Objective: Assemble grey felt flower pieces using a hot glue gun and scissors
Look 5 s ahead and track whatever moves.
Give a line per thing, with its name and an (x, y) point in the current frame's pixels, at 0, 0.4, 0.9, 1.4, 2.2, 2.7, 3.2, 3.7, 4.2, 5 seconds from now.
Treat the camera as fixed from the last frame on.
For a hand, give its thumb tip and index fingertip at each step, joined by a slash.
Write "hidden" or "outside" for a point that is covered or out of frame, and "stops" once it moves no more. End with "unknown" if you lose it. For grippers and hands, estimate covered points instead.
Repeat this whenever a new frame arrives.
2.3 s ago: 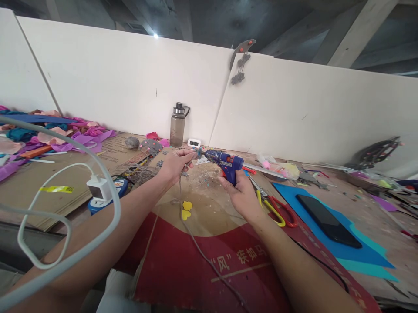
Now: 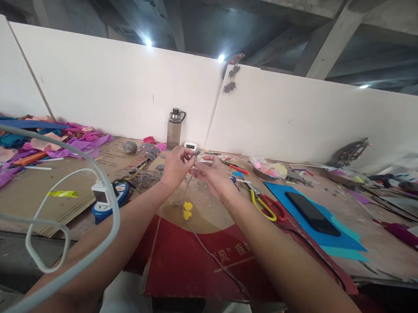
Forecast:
grey felt flower on a string: (195, 154) (200, 157) (204, 160) (202, 162) (203, 160) (203, 163) (200, 160) (202, 161) (204, 162) (199, 162)
left hand: (195, 158)/(195, 156) (200, 159)/(197, 157) (207, 163)/(205, 161) (201, 163)/(201, 165) (204, 163)/(204, 165) (205, 168)/(202, 170) (201, 161)/(198, 163) (203, 161)/(201, 164) (204, 164)/(202, 166) (200, 162)/(197, 165)
right hand: (197, 162)/(204, 158) (206, 160)/(206, 162) (210, 157)/(207, 164) (206, 158)/(206, 169) (207, 161)/(205, 163) (206, 166)/(206, 166) (204, 164)/(205, 169) (205, 162)/(209, 170) (207, 163)/(207, 166) (204, 163)/(203, 166)

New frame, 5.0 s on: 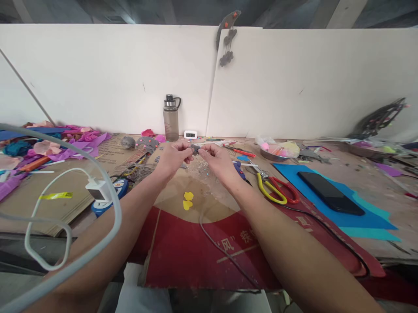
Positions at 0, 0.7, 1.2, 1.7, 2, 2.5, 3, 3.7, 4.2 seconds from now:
blue hot glue gun: (239, 169) (239, 169) (231, 167) (224, 149) (217, 132) (208, 138) stops
grey felt flower on a string: (195, 150) (186, 142) (179, 135) (183, 135) stops
left hand: (195, 150)/(193, 153) (187, 141)/(185, 144) (178, 135)/(177, 140) (183, 136)/(183, 142) (181, 137)/(180, 143) (182, 137)/(180, 143) stops
right hand: (199, 151)/(200, 154) (197, 157)/(193, 162) (226, 157)/(225, 164) unknown

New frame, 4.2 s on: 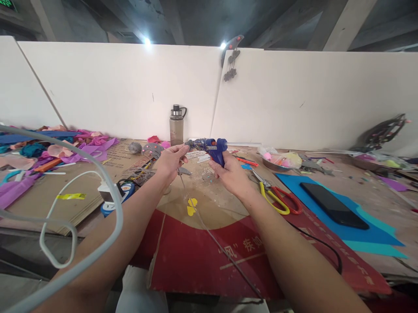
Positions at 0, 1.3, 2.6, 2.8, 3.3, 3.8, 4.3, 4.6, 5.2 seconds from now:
blue hot glue gun: (214, 147) (234, 163) (247, 172) stops
grey felt flower on a string: (190, 144) (196, 145) (208, 156) (209, 156) (205, 157) (210, 159) (207, 166) (204, 161) (204, 159)
left hand: (191, 145)/(188, 151) (196, 148)/(196, 150) (212, 159)/(208, 157) (212, 157)/(207, 159) (207, 158)/(204, 160) (210, 159)/(208, 163) (206, 168)/(206, 168) (200, 164)/(200, 164) (206, 161)/(201, 161)
right hand: (210, 160)/(209, 156) (231, 165)/(237, 165) (215, 156)/(213, 163) (214, 156)/(212, 164) (210, 158)/(211, 167) (214, 158)/(213, 160) (210, 165)/(209, 167) (210, 165)/(211, 162) (211, 161)/(209, 163)

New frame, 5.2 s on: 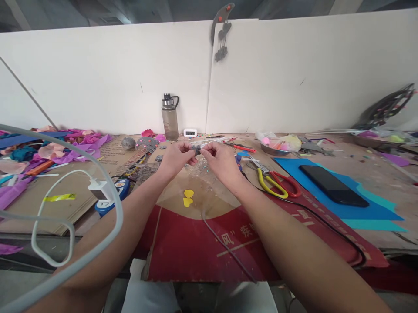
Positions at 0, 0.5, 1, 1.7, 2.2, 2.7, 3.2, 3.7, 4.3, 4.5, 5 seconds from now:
blue hot glue gun: (238, 160) (238, 160) (238, 160) (238, 160) (228, 160) (222, 150) (214, 134) (203, 135) stops
grey felt flower on a string: (197, 150) (199, 151) (199, 154) (155, 133) (173, 136) (169, 136) (172, 138) (175, 138) stops
left hand: (199, 152)/(193, 152) (201, 153)/(199, 153) (200, 158)/(200, 159) (158, 132)/(156, 134) (176, 135)/(173, 138) (172, 134)/(170, 137) (175, 136)/(173, 141) (175, 139)/(175, 141) (178, 139)/(178, 143) stops
right hand: (204, 150)/(202, 154) (204, 151)/(206, 149) (204, 154)/(204, 155) (202, 154)/(200, 160) (231, 157)/(233, 162) unknown

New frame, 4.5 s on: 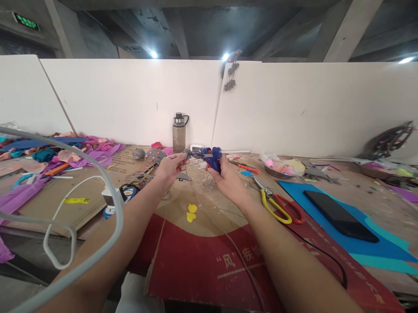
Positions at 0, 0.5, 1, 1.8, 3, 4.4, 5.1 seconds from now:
blue hot glue gun: (212, 156) (212, 157) (213, 157) hidden (243, 184) stops
grey felt flower on a string: (187, 153) (187, 153) (186, 153) (192, 154) (203, 161) (207, 163) (205, 169)
left hand: (188, 154)/(186, 157) (190, 153)/(187, 157) (187, 154)/(185, 156) (194, 155)/(190, 158) (205, 163)/(202, 162) (209, 167)/(206, 169) (206, 170)/(203, 173)

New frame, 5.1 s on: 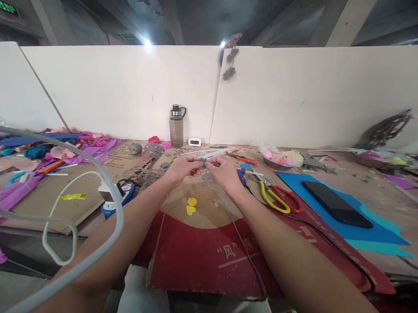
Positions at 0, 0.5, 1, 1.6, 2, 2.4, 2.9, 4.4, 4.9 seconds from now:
grey felt flower on a string: (203, 162) (214, 158) (218, 157) (217, 153) (211, 156) (205, 162) (203, 160) (162, 139) (138, 135)
left hand: (205, 164)/(202, 167) (189, 155)/(188, 157) unknown
right hand: (205, 163)/(206, 166) (217, 158)/(217, 163) (221, 157)/(221, 163) (221, 154)/(221, 160) (214, 157)/(215, 162) (207, 162)/(209, 166) (206, 162)/(205, 164) (216, 163)/(218, 167) (260, 149)/(262, 149)

